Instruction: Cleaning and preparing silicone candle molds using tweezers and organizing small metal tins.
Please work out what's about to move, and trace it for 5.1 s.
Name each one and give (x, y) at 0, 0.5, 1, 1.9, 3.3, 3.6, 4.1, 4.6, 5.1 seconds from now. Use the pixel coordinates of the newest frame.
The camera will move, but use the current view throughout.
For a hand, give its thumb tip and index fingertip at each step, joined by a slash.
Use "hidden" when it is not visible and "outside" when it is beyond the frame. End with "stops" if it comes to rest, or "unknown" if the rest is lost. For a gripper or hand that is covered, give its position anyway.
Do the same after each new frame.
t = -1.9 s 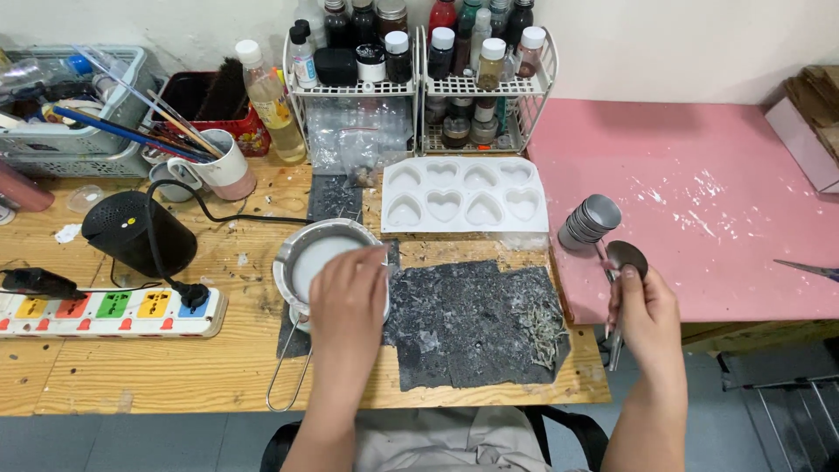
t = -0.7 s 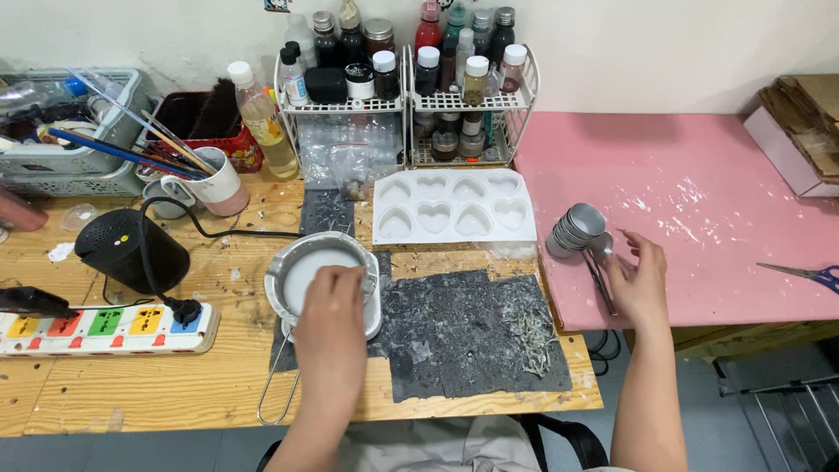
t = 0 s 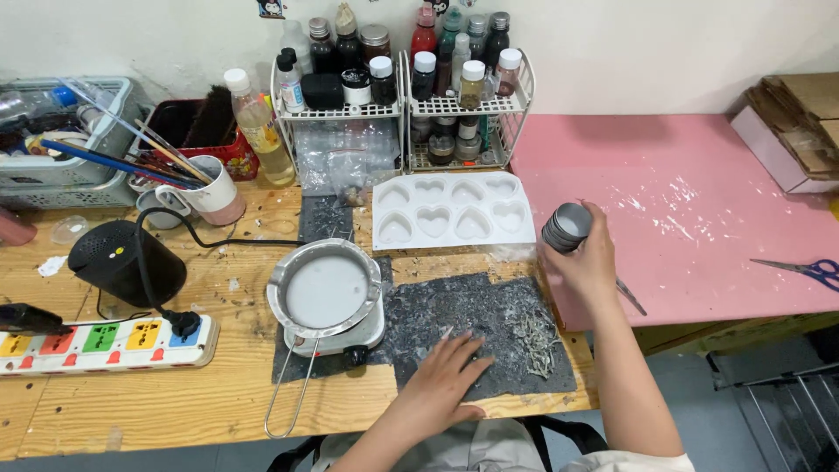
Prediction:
stack of small metal tins: (566, 228) (490, 271) (500, 268) (479, 281) (504, 274) (544, 264) stops
small metal tin: hidden hidden (438, 278) (414, 293) (409, 288) stops
small metal tin: hidden hidden hidden hidden (451, 287) (465, 276) (495, 285) (513, 287) (507, 286)
left hand: (486, 408)/(488, 353) (477, 309)/(465, 253) (451, 301)/(442, 285) (419, 325)/(419, 305) (465, 305)/(438, 269) (479, 292)/(448, 258) (502, 303)/(489, 261) (516, 307)/(509, 258) (477, 312)/(457, 258)
right hand: (542, 245)/(586, 200) (474, 295)/(504, 244) (486, 281)/(520, 244) (465, 299)/(491, 254) (494, 279)/(515, 253) (537, 263)/(560, 249) stops

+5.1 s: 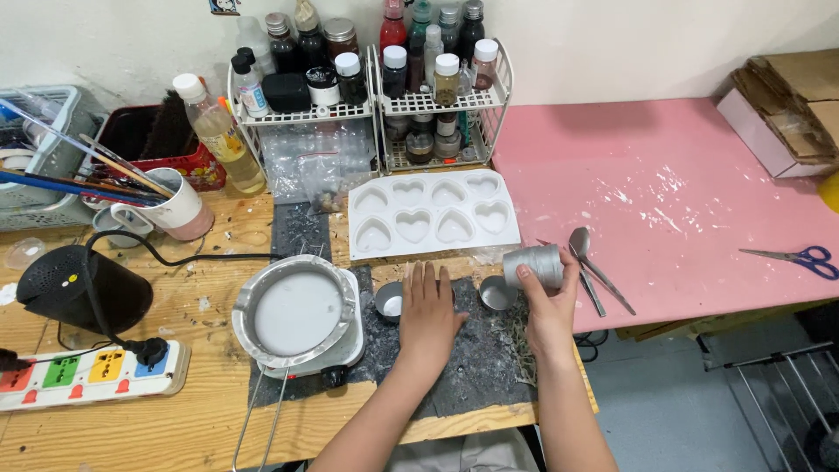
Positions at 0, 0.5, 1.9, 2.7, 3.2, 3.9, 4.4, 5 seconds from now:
stack of small metal tins: (532, 267) (497, 280) (448, 343) (474, 331) (491, 335) (524, 324) (542, 316) (517, 287)
left hand: (465, 319)/(442, 263) (479, 322)/(449, 260) (414, 371)/(402, 343) (439, 371)/(430, 340) (468, 366)/(458, 323) (488, 361)/(476, 316) (483, 356)/(476, 352) (494, 339)/(460, 287)
right hand: (524, 270)/(553, 248) (486, 293)/(510, 253) (433, 367)/(441, 314) (461, 346)/(487, 301) (474, 356)/(495, 309) (515, 336)/(542, 302) (535, 323)/(563, 292) (516, 287)/(529, 262)

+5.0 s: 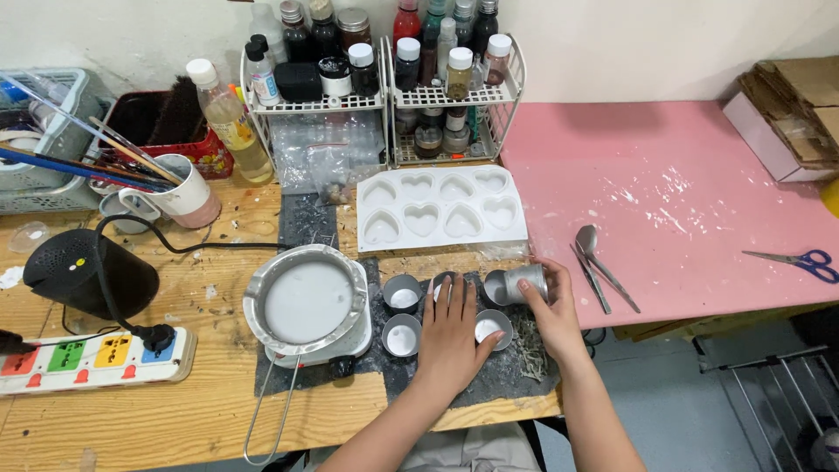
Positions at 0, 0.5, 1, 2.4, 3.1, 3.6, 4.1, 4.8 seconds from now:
stack of small metal tins: (524, 285) (513, 320) (479, 377) (486, 379) (511, 372) (522, 370) (477, 252) (469, 258)
left hand: (502, 334)/(468, 283) (501, 359)/(481, 298) (425, 416)/(413, 404) (454, 409)/(452, 394) (468, 417)/(457, 377) (499, 378)/(489, 329) (475, 317)/(461, 279) (467, 312)/(456, 288)
right hand: (523, 284)/(536, 260) (501, 339)/(524, 289) (460, 402)/(478, 349) (490, 398)/(501, 350) (497, 392)/(521, 344) (508, 391)/(531, 344) (472, 273)/(463, 231) (470, 275)/(463, 238)

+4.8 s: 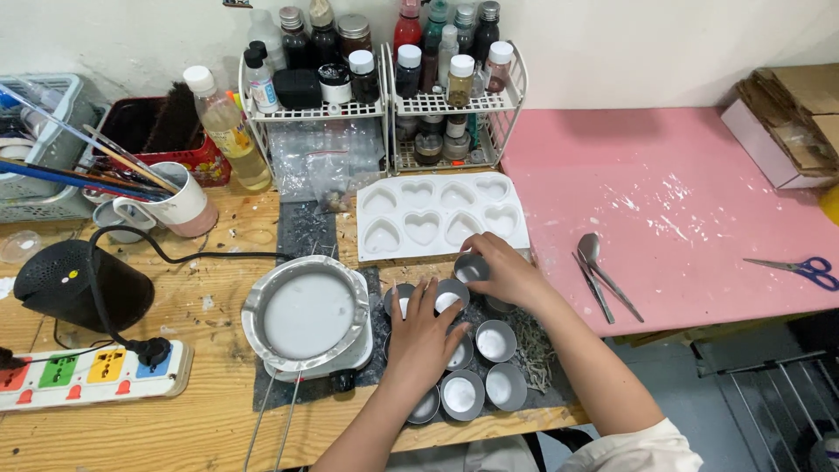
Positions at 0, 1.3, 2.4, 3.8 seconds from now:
stack of small metal tins: (471, 270) (471, 273) (508, 304) (492, 297)
left hand: (468, 327)/(458, 301) (460, 316)/(439, 274) (473, 290)/(474, 290) (454, 295)/(453, 281)
right hand: (472, 288)/(464, 250) (461, 285)/(480, 250) (511, 326)/(504, 281) (490, 318)/(488, 280)

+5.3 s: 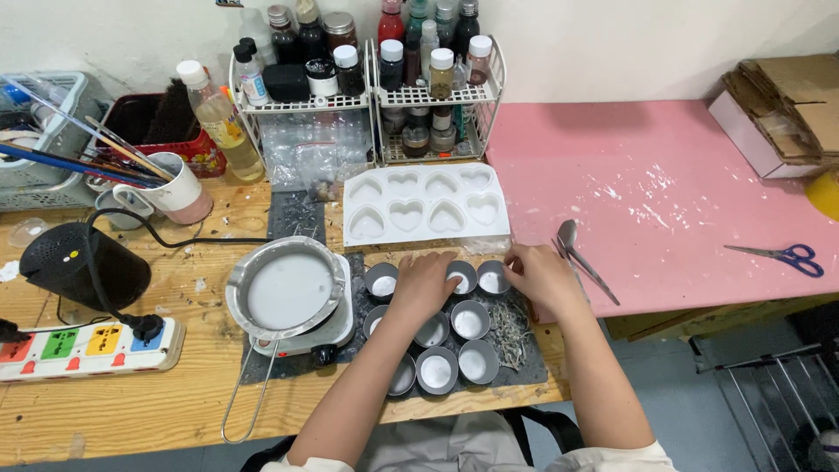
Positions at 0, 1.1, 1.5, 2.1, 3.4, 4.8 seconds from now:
left hand: (456, 284)/(453, 259) (452, 398)/(443, 338) (438, 300)/(406, 257) (446, 290)/(411, 256) (416, 251)/(399, 229) (348, 364)/(370, 355)
right hand: (507, 270)/(511, 262) (477, 377)/(506, 327) (434, 314)/(433, 269) (466, 246)/(462, 223) (466, 220)/(456, 198) (546, 264)/(539, 249)

